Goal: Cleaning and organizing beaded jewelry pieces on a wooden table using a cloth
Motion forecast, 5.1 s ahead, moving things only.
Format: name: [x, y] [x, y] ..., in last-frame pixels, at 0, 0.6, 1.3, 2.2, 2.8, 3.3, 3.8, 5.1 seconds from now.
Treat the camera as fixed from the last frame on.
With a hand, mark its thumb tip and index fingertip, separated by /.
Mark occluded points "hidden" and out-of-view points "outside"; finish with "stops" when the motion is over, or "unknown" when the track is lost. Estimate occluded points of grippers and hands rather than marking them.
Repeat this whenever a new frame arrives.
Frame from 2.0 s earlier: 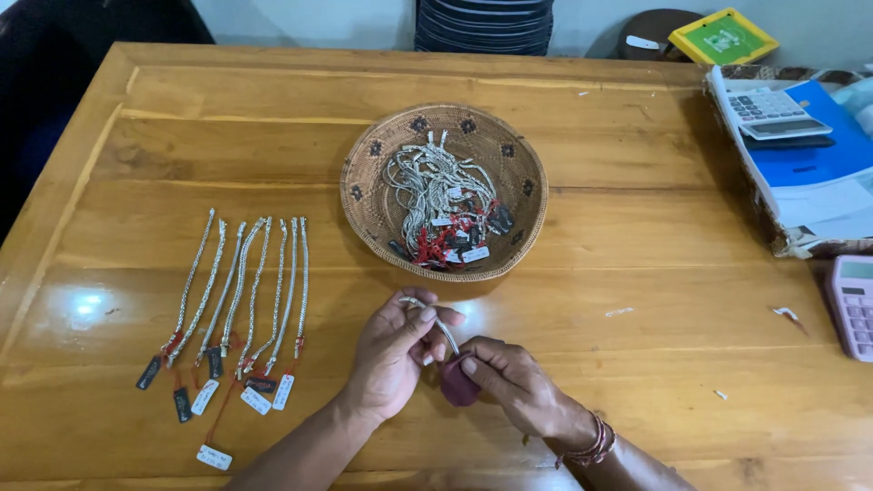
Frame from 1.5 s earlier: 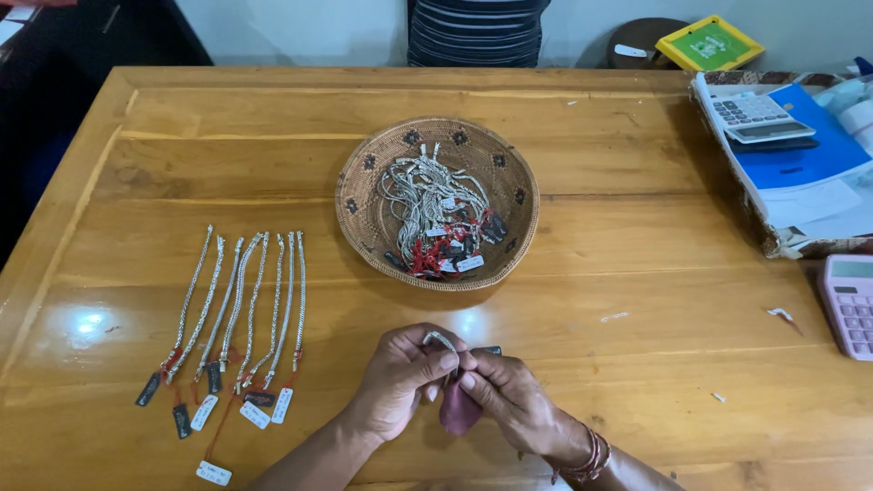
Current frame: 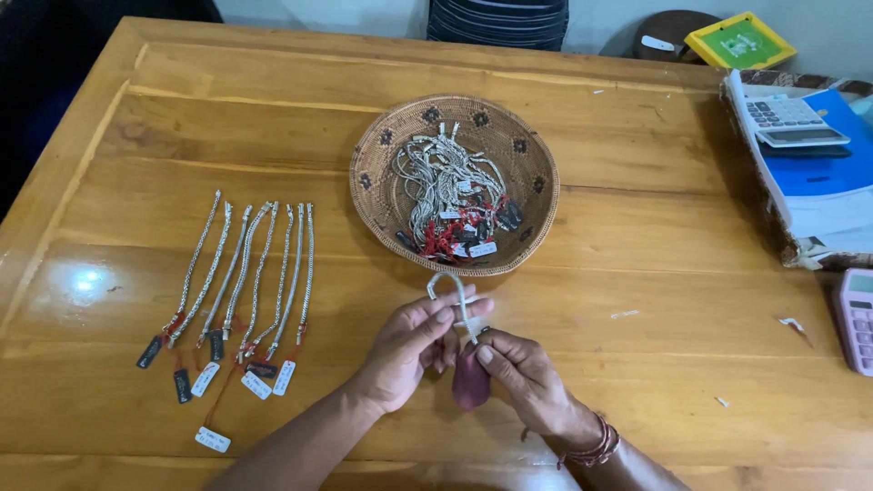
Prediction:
maroon polishing cloth: [469, 378] [475, 367] [457, 360] [479, 381] [475, 370] [499, 364] [486, 364] [512, 361]
silver bracelet with black tag: [460, 297] [458, 320] [455, 322] [460, 323] [449, 321] [465, 322] [476, 340] [472, 335]
left hand: [448, 315]/[475, 289] [465, 325]/[476, 326] [453, 314]/[466, 310] [467, 338]/[483, 328] [432, 302]/[447, 298] [439, 298]/[443, 333] [477, 344]/[465, 355] [470, 329]/[437, 355]
right hand: [480, 350]/[466, 377] [479, 342]/[472, 363] [470, 344]/[464, 355] [479, 354]/[471, 381] [475, 347]/[464, 366] [501, 340]/[495, 367] [492, 342]/[478, 354] [510, 338]/[502, 359]

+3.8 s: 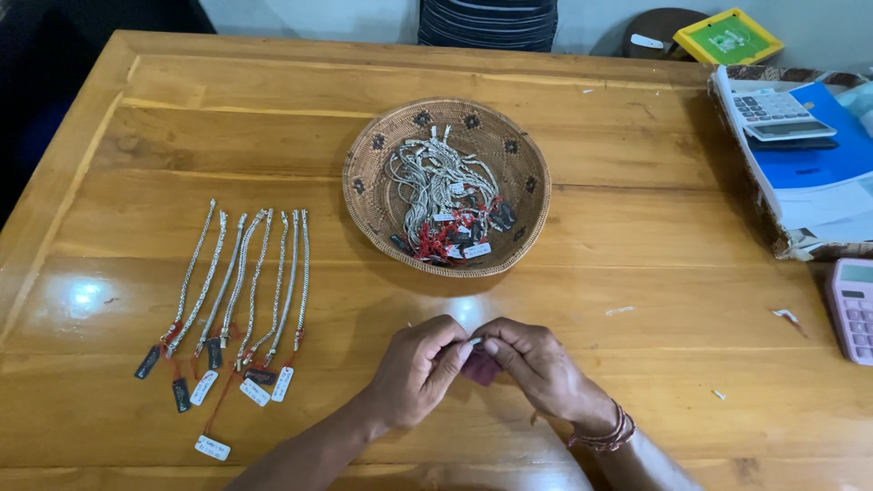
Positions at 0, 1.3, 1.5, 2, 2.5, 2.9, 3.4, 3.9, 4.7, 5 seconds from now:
maroon polishing cloth: [480, 366] [505, 362] [494, 361] [489, 336] [481, 343] [480, 355] [488, 345] [459, 375] [467, 336] [476, 327]
silver bracelet with black tag: [469, 342] [465, 337] [462, 339] [441, 347] [436, 350] [434, 360] [437, 361] [442, 359] [425, 359] [426, 363]
left hand: [470, 346]/[459, 357] [463, 331]/[432, 358] [462, 338]/[455, 354] [474, 338]/[483, 351] [462, 341]/[483, 322] [469, 346]/[479, 366] [478, 349]/[502, 362] [470, 354]/[500, 327] [472, 343]/[479, 349] [472, 353]/[483, 355]
right hand: [485, 343]/[472, 356] [502, 339]/[496, 360] [499, 340]/[497, 353] [500, 318]/[485, 342] [480, 330]/[483, 313] [479, 342]/[475, 331] [490, 325]/[493, 315] [472, 357]/[470, 346] [475, 355]/[465, 344] [493, 336]/[483, 321]

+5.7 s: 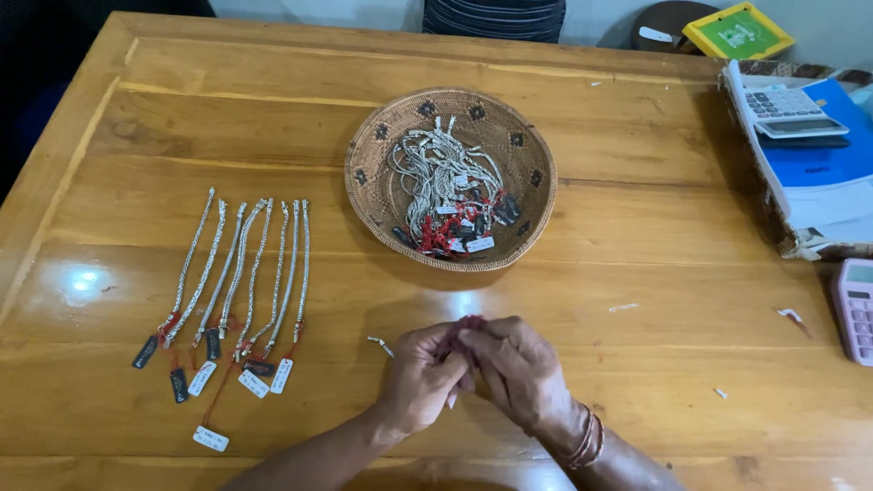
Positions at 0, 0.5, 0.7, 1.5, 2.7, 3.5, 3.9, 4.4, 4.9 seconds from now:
maroon polishing cloth: [469, 331] [498, 324] [482, 336] [487, 337] [499, 307] [483, 335] [488, 330] [488, 328] [486, 339]
silver bracelet with black tag: [426, 360] [411, 350] [406, 349] [410, 352] [403, 351] [408, 345] [415, 358] stops
left hand: [467, 352]/[477, 363] [463, 333]/[472, 324] [456, 325]/[465, 319] [472, 333]/[482, 331] [466, 325]/[473, 334] [455, 315]/[460, 349] [473, 327]/[488, 352] [483, 343]/[494, 350] [477, 342]/[480, 355]
right hand: [475, 356]/[468, 331] [524, 308]/[509, 302] [491, 319]/[492, 313] [480, 314]/[480, 312] [505, 281]/[493, 292] [491, 312]/[476, 302] [485, 308]/[473, 330] [491, 309]/[482, 323] [479, 324]/[474, 328]

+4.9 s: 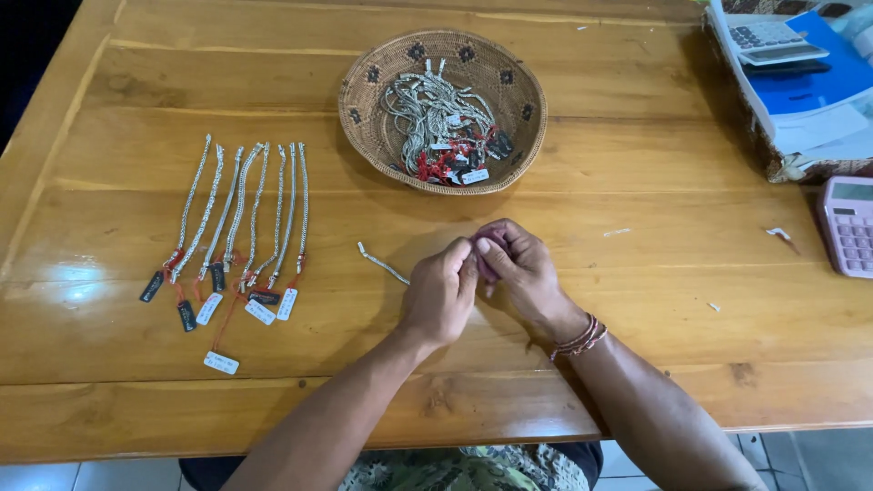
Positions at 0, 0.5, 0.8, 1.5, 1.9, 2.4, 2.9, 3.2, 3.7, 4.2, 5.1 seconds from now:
maroon polishing cloth: [487, 254] [492, 244] [488, 256] [491, 247] [489, 255] [491, 255] [496, 243] [521, 232] [499, 251] [510, 241] [469, 254]
left hand: [478, 252]/[481, 266] [477, 262]/[478, 267] [473, 257]/[473, 266] [474, 258]/[472, 270] [475, 255]/[473, 268] [476, 252]/[481, 263] [477, 259]/[482, 277] [469, 252]/[480, 257] [481, 261]/[493, 259] [476, 263]/[499, 254] [469, 251]/[487, 244]
right hand: [479, 239]/[475, 245] [484, 231]/[484, 257] [482, 237]/[479, 256] [478, 241]/[478, 257] [489, 233]/[480, 265] [473, 250]/[483, 266] [480, 243]/[488, 259] [536, 211]/[501, 214] [495, 229]/[494, 240] [490, 238]/[497, 237] [476, 251]/[469, 241]

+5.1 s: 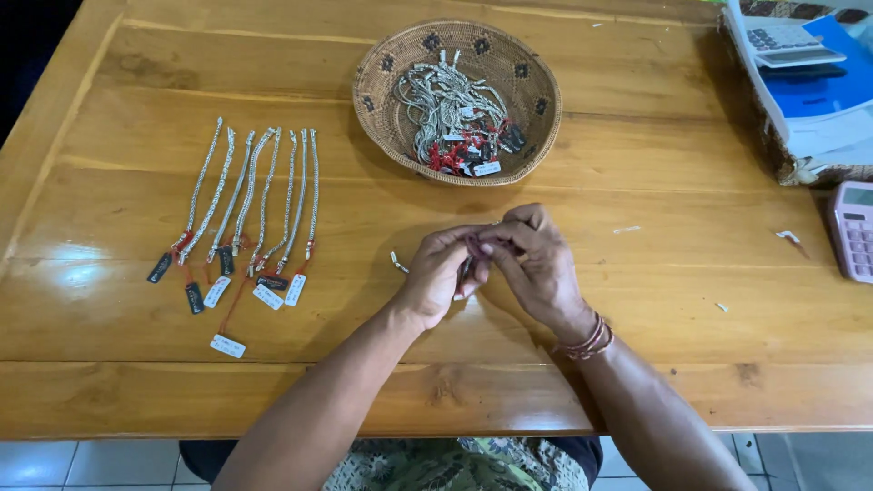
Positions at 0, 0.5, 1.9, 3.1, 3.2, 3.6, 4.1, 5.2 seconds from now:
maroon polishing cloth: [480, 245] [497, 233] [501, 222] stops
silver bracelet with black tag: [434, 267] [437, 270] [366, 272] [332, 204] [332, 203] [327, 214] [326, 216] [334, 203]
left hand: [480, 243]/[498, 236] [487, 244]/[504, 242] [352, 227]/[352, 198] [363, 288]/[355, 264] [354, 288]/[347, 267] [346, 301]/[341, 286] [340, 310]/[321, 321] [202, 264]/[201, 250]
right hand: [487, 242]/[481, 232] [505, 227]/[501, 220] [505, 216]/[506, 208] stops

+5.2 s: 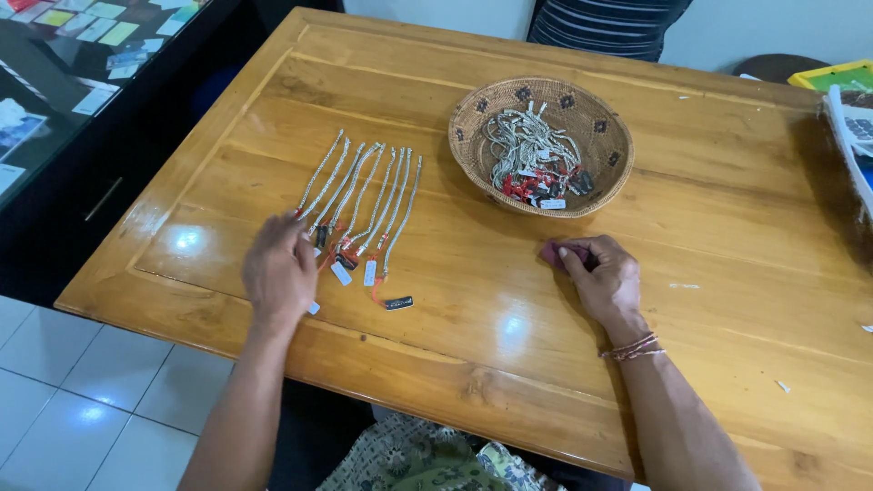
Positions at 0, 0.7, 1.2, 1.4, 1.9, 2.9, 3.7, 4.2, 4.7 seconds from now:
maroon polishing cloth: [554, 254] [555, 247] [551, 263] [549, 262] [546, 255] [583, 232] [558, 285] hidden hidden
silver bracelet with white tag: hidden hidden hidden hidden [542, 170] [615, 39] [497, 294] [508, 291] [535, 289]
left hand: [303, 233]/[305, 223] [415, 196]/[412, 172] [514, 181]/[515, 176] [529, 150]/[527, 153] [554, 144]/[550, 150] outside [534, 273]/[532, 273] [491, 302]/[492, 306] [472, 320]/[469, 318]
right hand: [558, 249]/[560, 243] [559, 241]/[560, 237] [555, 256]/[559, 250] [557, 253]/[559, 249] [555, 249]/[553, 248] [598, 228]/[592, 225] [549, 270]/[540, 261] [568, 265]/[567, 263] [607, 262]/[611, 267]

